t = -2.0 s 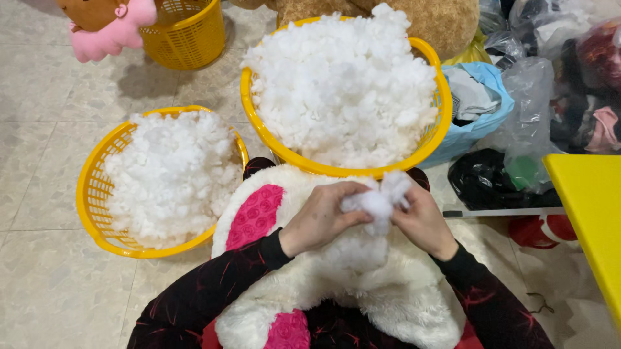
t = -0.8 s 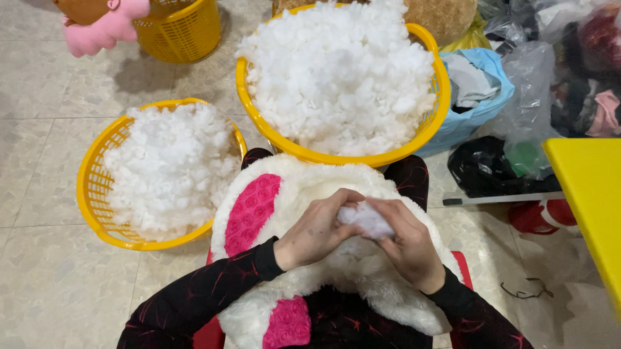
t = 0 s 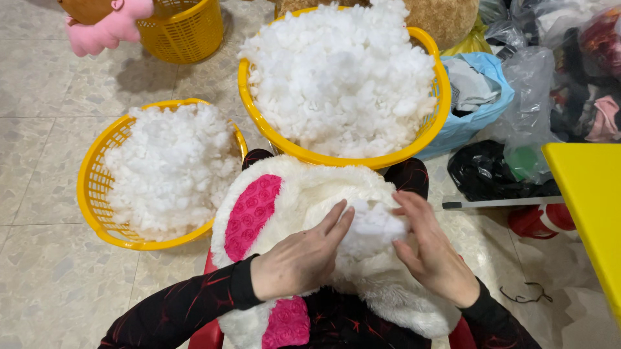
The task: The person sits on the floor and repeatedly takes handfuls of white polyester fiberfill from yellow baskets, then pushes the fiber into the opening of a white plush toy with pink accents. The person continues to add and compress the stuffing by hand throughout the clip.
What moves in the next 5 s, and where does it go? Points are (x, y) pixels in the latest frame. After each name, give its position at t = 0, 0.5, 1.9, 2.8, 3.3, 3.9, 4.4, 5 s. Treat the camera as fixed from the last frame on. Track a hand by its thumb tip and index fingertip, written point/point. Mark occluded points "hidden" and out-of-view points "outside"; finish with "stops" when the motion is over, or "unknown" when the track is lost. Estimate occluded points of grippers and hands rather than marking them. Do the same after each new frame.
white plush toy with pink accents: (325, 244) (326, 245) (339, 248) (339, 248) (332, 244) (330, 241) (336, 250) (336, 250)
handful of white fiberfill: (372, 229) (362, 240) hidden hidden hidden hidden hidden hidden
handful of white fiberfill: hidden hidden (382, 125) (381, 213) (372, 234) hidden hidden hidden
handful of white fiberfill: hidden hidden hidden hidden hidden hidden (336, 99) (361, 79)
left hand: (321, 259)/(343, 209) (349, 260)/(339, 239) (365, 133)/(346, 100) (356, 208)/(358, 204) (357, 255)/(344, 247) (357, 258)/(367, 238) (319, 137)/(310, 106) (342, 113)/(344, 106)
right hand: (393, 244)/(395, 197) (362, 262)/(379, 249) (401, 120)/(398, 118) (406, 218)/(403, 213) (389, 247)/(382, 229) (336, 142)/(341, 119) (344, 105)/(344, 100) (380, 74)/(378, 66)

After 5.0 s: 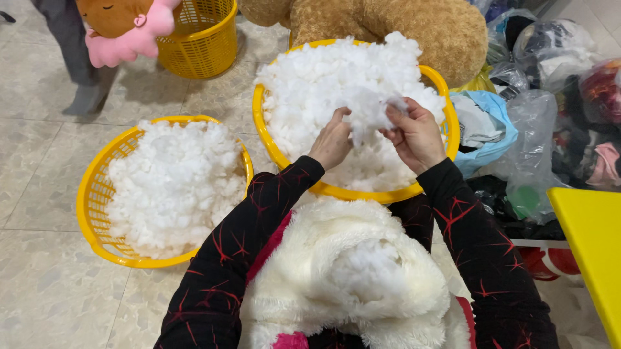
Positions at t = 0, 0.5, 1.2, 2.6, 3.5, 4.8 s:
handful of white fiberfill: (372, 111) (409, 123) (386, 264) (384, 265) (386, 261) hidden
left hand: (351, 142)/(353, 135) (350, 113)/(373, 119) (341, 255)/(346, 253) (357, 252)/(360, 245) (357, 283)/(350, 273) (395, 180)/(381, 110)
right hand: (391, 110)/(390, 102) (426, 121)/(419, 105) (429, 265)/(422, 253) (432, 260)/(429, 252) (395, 292)/(409, 279) (408, 137)/(404, 133)

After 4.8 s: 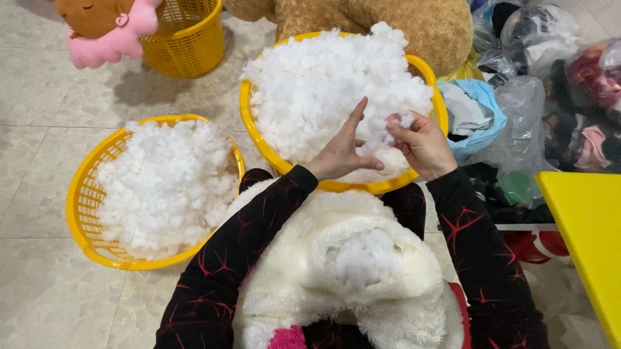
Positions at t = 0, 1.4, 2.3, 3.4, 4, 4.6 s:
white plush toy with pink accents: (340, 271) (326, 265) (319, 260) (334, 264) stops
handful of white fiberfill: (393, 128) (368, 259) hidden hidden hidden hidden
handful of white fiberfill: hidden hidden hidden (413, 216) (389, 249) (372, 261)
left hand: (382, 167)/(365, 99) (359, 305)/(344, 263) (356, 295)/(368, 252) (386, 222)/(388, 213) (367, 261)/(373, 247) (349, 267)/(325, 262)
right hand: (393, 125)/(389, 121) (402, 260)/(394, 251) (337, 146)/(361, 94) (423, 222)/(411, 214) (405, 260)/(401, 241) (377, 307)/(404, 280)

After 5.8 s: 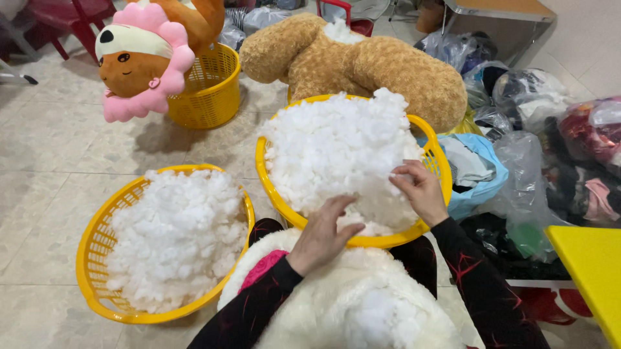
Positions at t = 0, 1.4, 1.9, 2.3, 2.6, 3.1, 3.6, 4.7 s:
white plush toy with pink accents: (340, 296) (340, 296) (350, 329) (346, 329) (351, 322) (372, 336) (372, 336) (351, 329)
handful of white fiberfill: (384, 186) (398, 268) (390, 300) (377, 335) hidden hidden hidden hidden
handful of white fiberfill: hidden hidden hidden hidden hidden (413, 170) (412, 248) (379, 311)
left hand: (360, 227)/(352, 198) (402, 255)/(398, 240) outside/(391, 315) outside/(328, 338) outside/(374, 332) (368, 269)/(374, 240) (405, 293)/(412, 230) (354, 328)/(351, 306)
right hand: (394, 180)/(395, 175) (412, 276)/(408, 258) (409, 347)/(401, 317) outside (415, 292)/(423, 276) (403, 174)/(408, 164) (412, 261)/(408, 242) outside/(375, 332)

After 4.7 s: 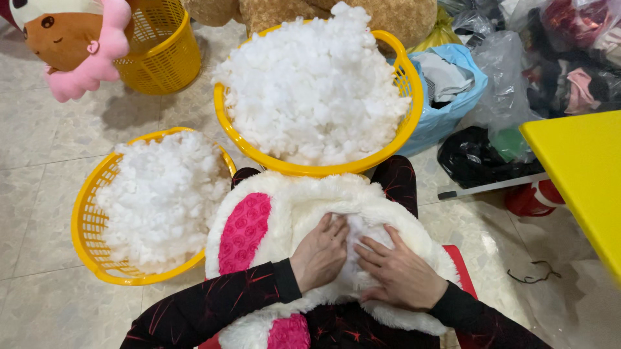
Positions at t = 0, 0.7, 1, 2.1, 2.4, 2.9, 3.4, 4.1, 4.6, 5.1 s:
handful of white fiberfill: hidden hidden hidden (375, 213) (384, 232) (365, 243) (361, 235) hidden hidden hidden
handful of white fiberfill: hidden hidden hidden hidden hidden hidden hidden hidden (382, 122) (391, 187)
left hand: (338, 256)/(335, 239) (356, 265)/(362, 234) (358, 280)/(357, 256) (358, 202)/(359, 194) (372, 245)/(379, 232) (347, 265)/(352, 250) (344, 291)/(367, 251) (350, 289)/(359, 263) (342, 151)/(339, 137) (360, 189)/(365, 178)
right hand: (359, 300)/(357, 256) (379, 251)/(387, 232) (355, 131)/(362, 109) (407, 216)/(390, 206) (406, 247)/(394, 233) (380, 268)/(378, 251) (396, 286)/(399, 247) (379, 127)/(387, 124) (391, 111)/(387, 110) (409, 190)/(407, 178)

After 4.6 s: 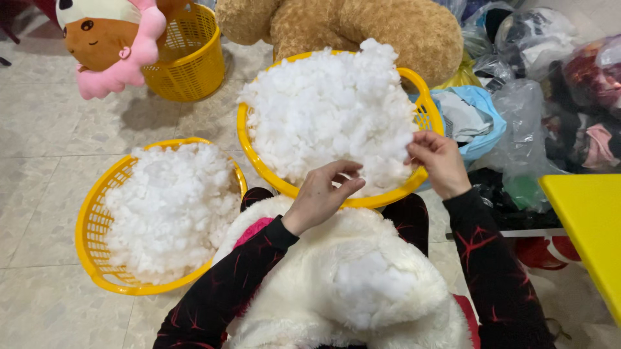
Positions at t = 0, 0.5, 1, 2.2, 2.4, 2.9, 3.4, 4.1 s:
white plush toy with pink accents: (338, 279) (338, 279) (338, 292) (344, 304) (339, 302) (330, 285) (321, 283) (338, 285)
handful of white fiberfill: (401, 155) (406, 223) (372, 273) (378, 281) (360, 282) hidden hidden hidden
left hand: (362, 182)/(360, 167) (377, 222)/(383, 212) (363, 286)/(367, 258) (364, 276)/(357, 261) (350, 258)/(335, 250) (380, 289)/(381, 294) (379, 286)/(374, 289) (384, 288)/(384, 275)
right hand: (411, 146)/(407, 145) (424, 228)/(423, 217) (380, 326)/(386, 282) (396, 278)/(396, 261) (384, 297)/(374, 270) (374, 305)/(378, 303) (377, 305)/(372, 294) (441, 275)/(442, 268)

